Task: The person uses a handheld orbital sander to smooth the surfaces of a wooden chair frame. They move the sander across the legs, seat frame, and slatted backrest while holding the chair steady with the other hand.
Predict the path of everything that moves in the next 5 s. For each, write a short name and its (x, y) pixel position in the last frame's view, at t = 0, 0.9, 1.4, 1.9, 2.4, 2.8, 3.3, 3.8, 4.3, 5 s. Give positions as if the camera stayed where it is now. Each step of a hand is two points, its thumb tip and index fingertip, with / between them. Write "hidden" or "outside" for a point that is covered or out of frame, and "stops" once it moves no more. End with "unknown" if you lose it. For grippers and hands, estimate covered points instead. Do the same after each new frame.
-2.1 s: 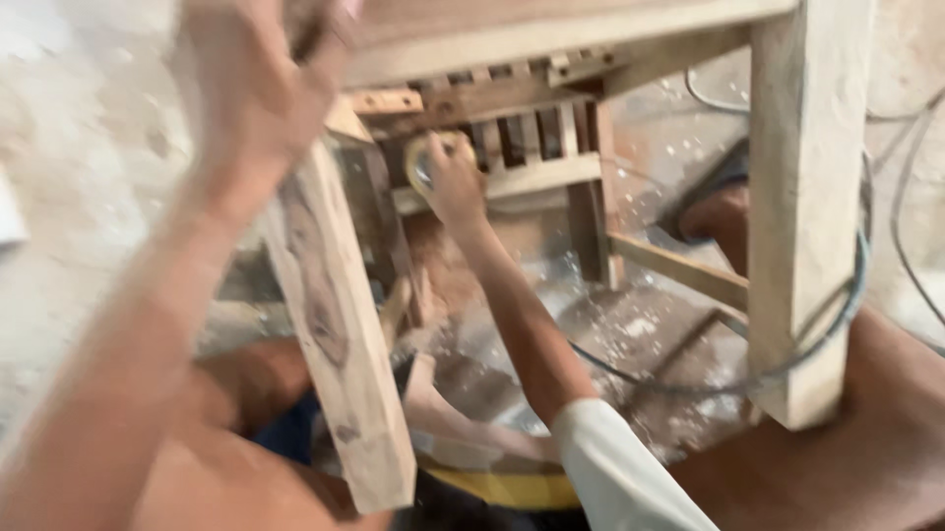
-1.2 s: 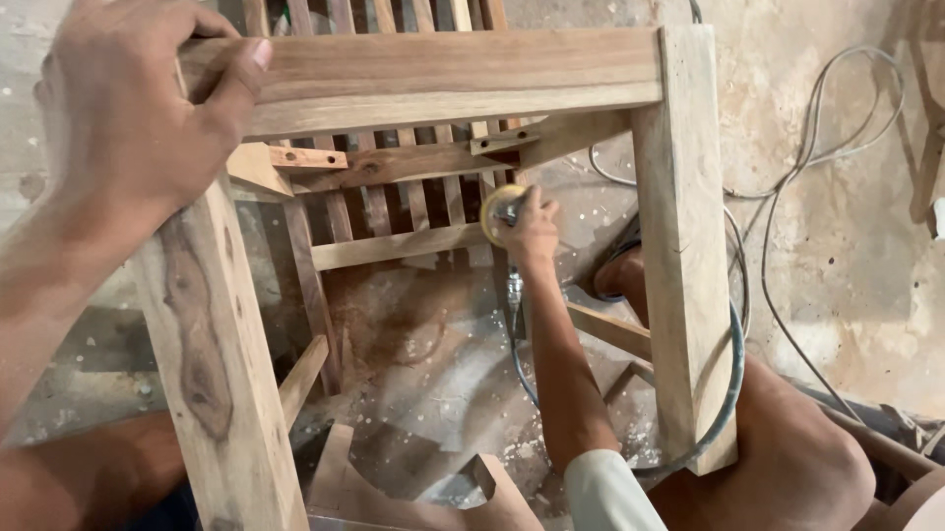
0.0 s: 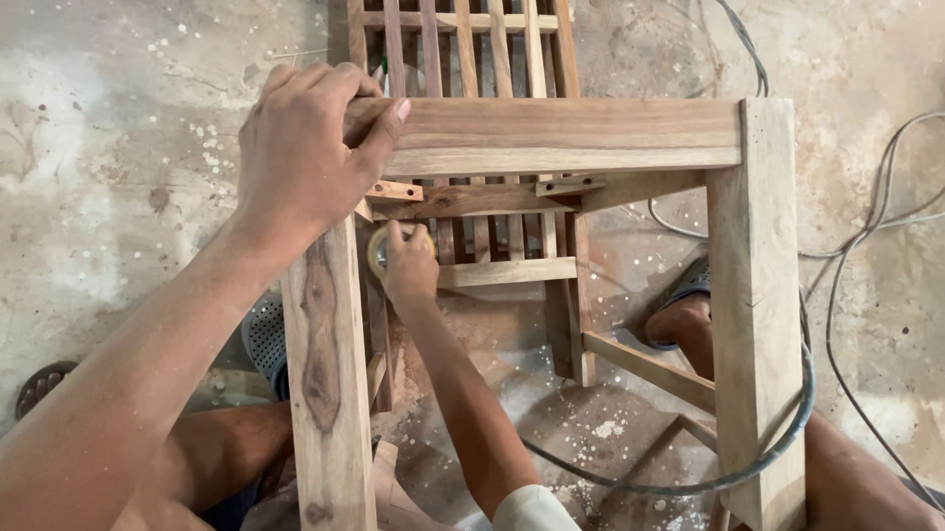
orbital sander with yellow pad: (393, 252) (397, 284) (483, 272) (547, 260) (476, 255) (401, 261) (484, 259) (565, 259) (472, 260) (515, 381)
left hand: (402, 111)/(372, 114) (393, 116)/(371, 118) (385, 138)/(357, 121) (400, 147)/(374, 133) (409, 134)/(369, 105) (415, 130)/(378, 103) (409, 136)/(374, 108) (411, 130)/(376, 108) (429, 130)/(396, 102) (473, 349)/(460, 314)
right hand: (390, 270)/(395, 224) (400, 309)/(405, 265) (470, 285)/(496, 249) (534, 270)/(572, 239) (462, 258)/(485, 238) (390, 275)/(397, 237) (472, 265)/(492, 244) (554, 251)/(582, 236) (461, 268)/(484, 234) (507, 402)/(544, 354)

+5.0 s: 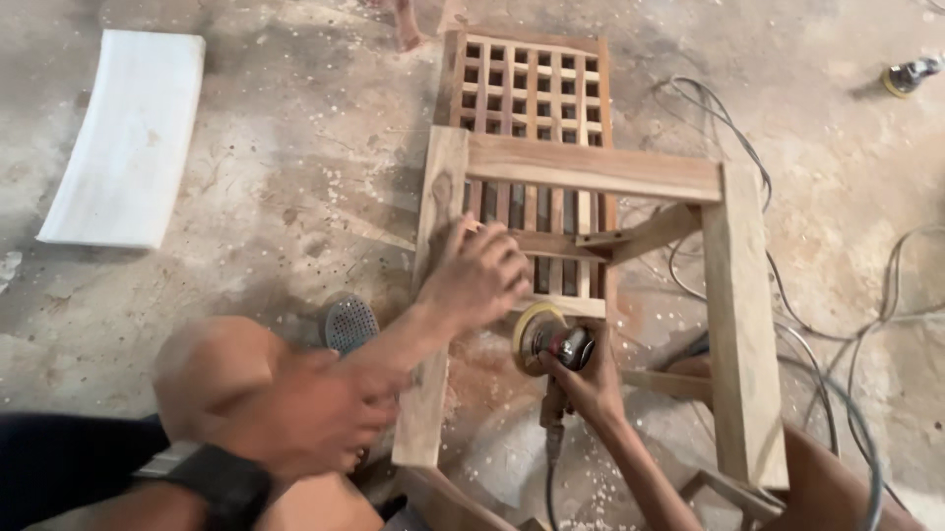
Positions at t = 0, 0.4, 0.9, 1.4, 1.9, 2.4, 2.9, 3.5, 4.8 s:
orbital sander with yellow pad: (554, 345) (600, 372) (575, 304) (524, 268) (492, 274) (471, 257) (588, 296) (567, 287) (506, 288)
left hand: (528, 289)/(520, 267) (520, 262)/(516, 250) (537, 203)/(530, 199) (507, 176)/(496, 178) (511, 189)/(497, 188) (507, 192)/(497, 182) (501, 195)/(485, 191) (505, 198)/(491, 189) (519, 161)/(506, 120)
right hand: (546, 359)/(580, 328) (592, 391)/(634, 345) (569, 319)/(596, 284) (511, 285)/(530, 254) (478, 293)/(490, 254) (467, 269)/(479, 252) (579, 304)/(609, 275) (554, 302)/(588, 271) (504, 301)/(518, 269)

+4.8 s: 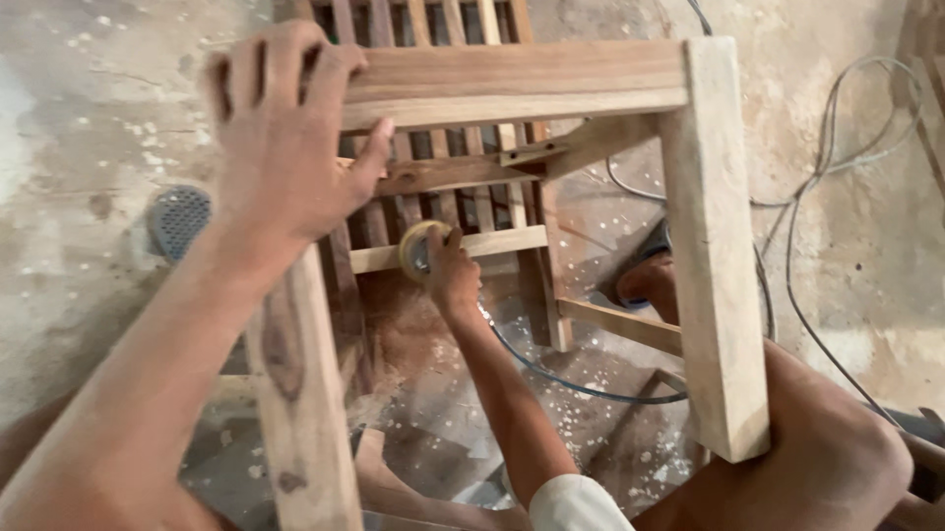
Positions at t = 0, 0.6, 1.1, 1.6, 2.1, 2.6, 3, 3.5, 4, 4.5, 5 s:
orbital sander with yellow pad: (425, 252) (531, 225) (556, 210) (561, 234) (551, 207) (564, 249) (570, 250) (561, 216) (460, 239) (381, 229) (376, 239)
left hand: (389, 128)/(352, 64) (368, 140)/(299, 45) unknown
right hand: (426, 268)/(434, 227) (518, 239)/(561, 200) (544, 215)/(584, 185) (548, 239)/(590, 216) (545, 209)/(580, 190) (558, 245)/(596, 234) (563, 245)/(601, 239) (553, 216)/(586, 198) (442, 244)/(471, 212) (372, 246)/(385, 198) (365, 262)/(374, 218)

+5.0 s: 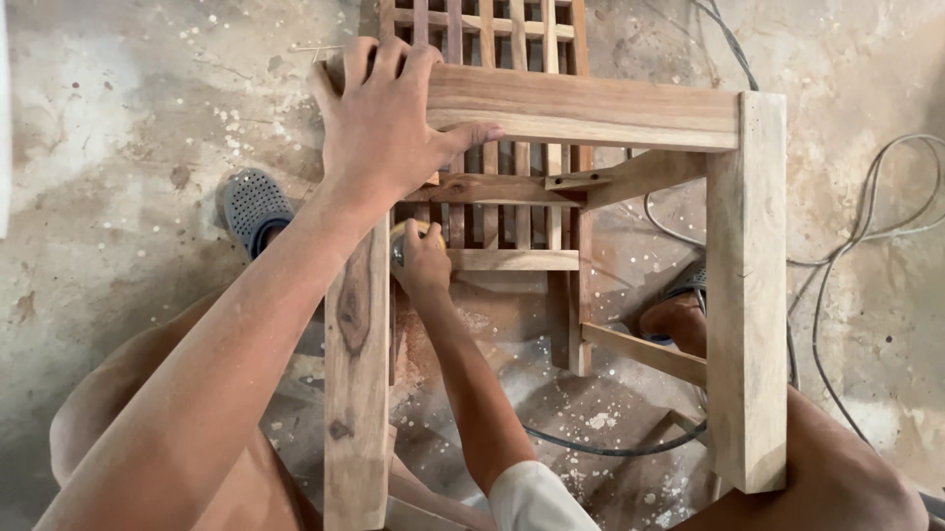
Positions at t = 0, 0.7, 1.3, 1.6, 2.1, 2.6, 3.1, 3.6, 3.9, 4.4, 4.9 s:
orbital sander with yellow pad: (411, 245) (445, 234) (453, 270) (473, 278) (483, 232) (504, 270) (507, 249) (514, 250) (508, 262) (498, 235) (519, 273)
left hand: (494, 137)/(424, 53) (494, 135)/(426, 52) (486, 135)/(423, 51) (454, 142)/(427, 107) (464, 133)/(443, 107) (466, 146)/(418, 56) (375, 85)/(346, 68) (364, 88)/(345, 75) (364, 79)/(343, 68) (384, 87)/(359, 67) (382, 79)/(356, 55)
right hand: (397, 265)/(412, 226) (434, 242)/(464, 201) (437, 280)/(470, 240) (464, 288)/(492, 250) (471, 242)/(505, 205) (488, 283)/(523, 243) (501, 265)/(525, 227) (500, 262)/(532, 226) (493, 277)/(526, 238) (490, 241)/(516, 204) (503, 281)/(533, 248)

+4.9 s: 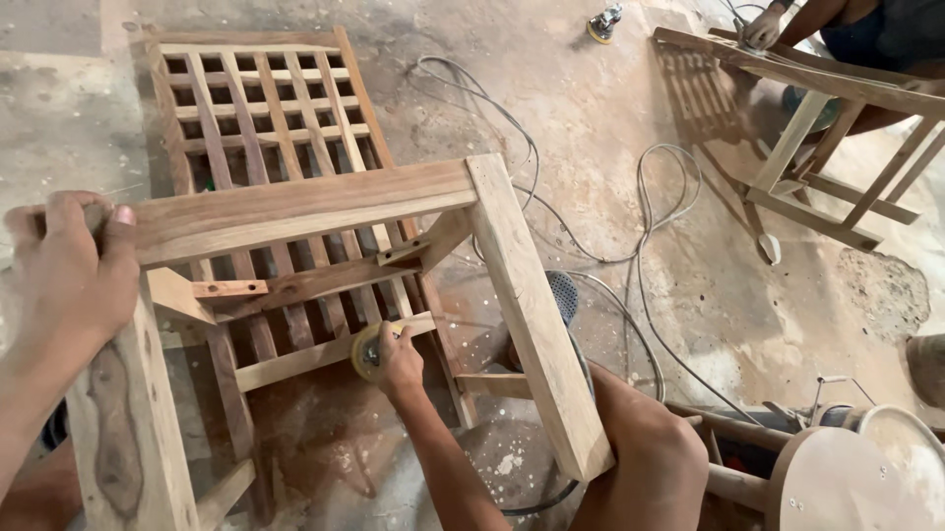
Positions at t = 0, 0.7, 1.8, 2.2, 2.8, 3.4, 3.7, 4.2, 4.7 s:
orbital sander with yellow pad: (376, 351) (367, 313) (403, 301) (424, 323) (356, 315) (347, 352) (327, 337) (322, 336) (307, 356)
left hand: (122, 219)/(89, 203) (135, 214)/(113, 220) (142, 212)/(118, 212) (143, 208)/(120, 213) (152, 202)/(141, 209) (160, 198)/(129, 187) (157, 200)/(131, 193) (164, 206)/(138, 202) (151, 199)/(122, 200)
right hand: (363, 364)/(383, 323) (356, 327)/(380, 277) (388, 309)/(421, 263) (411, 335)/(438, 292) (350, 330)/(372, 279) (341, 370)/(363, 315) (323, 354)/(337, 304) (315, 350)/(332, 303) (300, 372)/(317, 319)

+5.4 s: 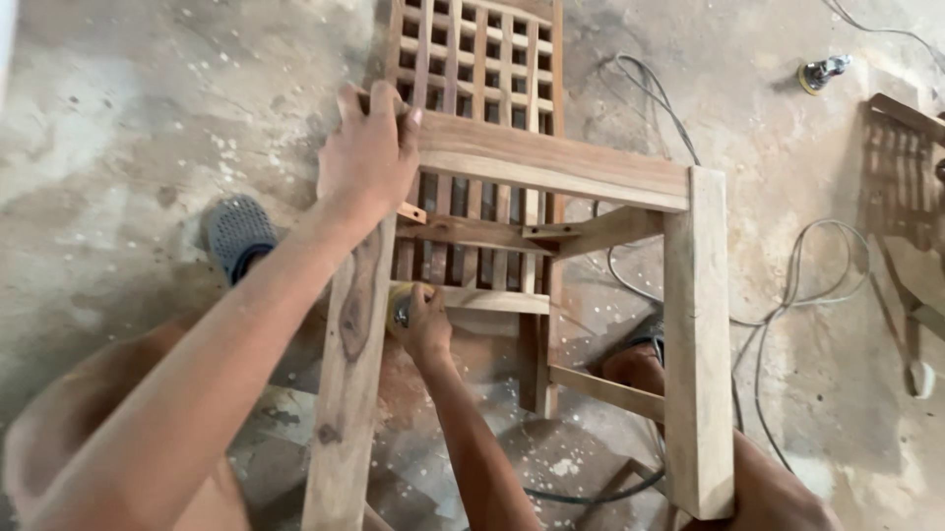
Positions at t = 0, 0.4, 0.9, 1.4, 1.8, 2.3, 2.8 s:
orbital sander with yellow pad: (408, 310) (396, 313) (381, 317) (409, 347) (386, 340) (380, 281) (377, 286)
left hand: (414, 110)/(387, 105) (413, 114)/(388, 111) (402, 121)/(382, 116) stops
right hand: (396, 325)/(421, 278) (408, 269)/(413, 236) (366, 334)/(389, 298) (384, 369)/(386, 330) (371, 366)/(377, 326) (360, 297)/(360, 277) (349, 282)/(357, 275)

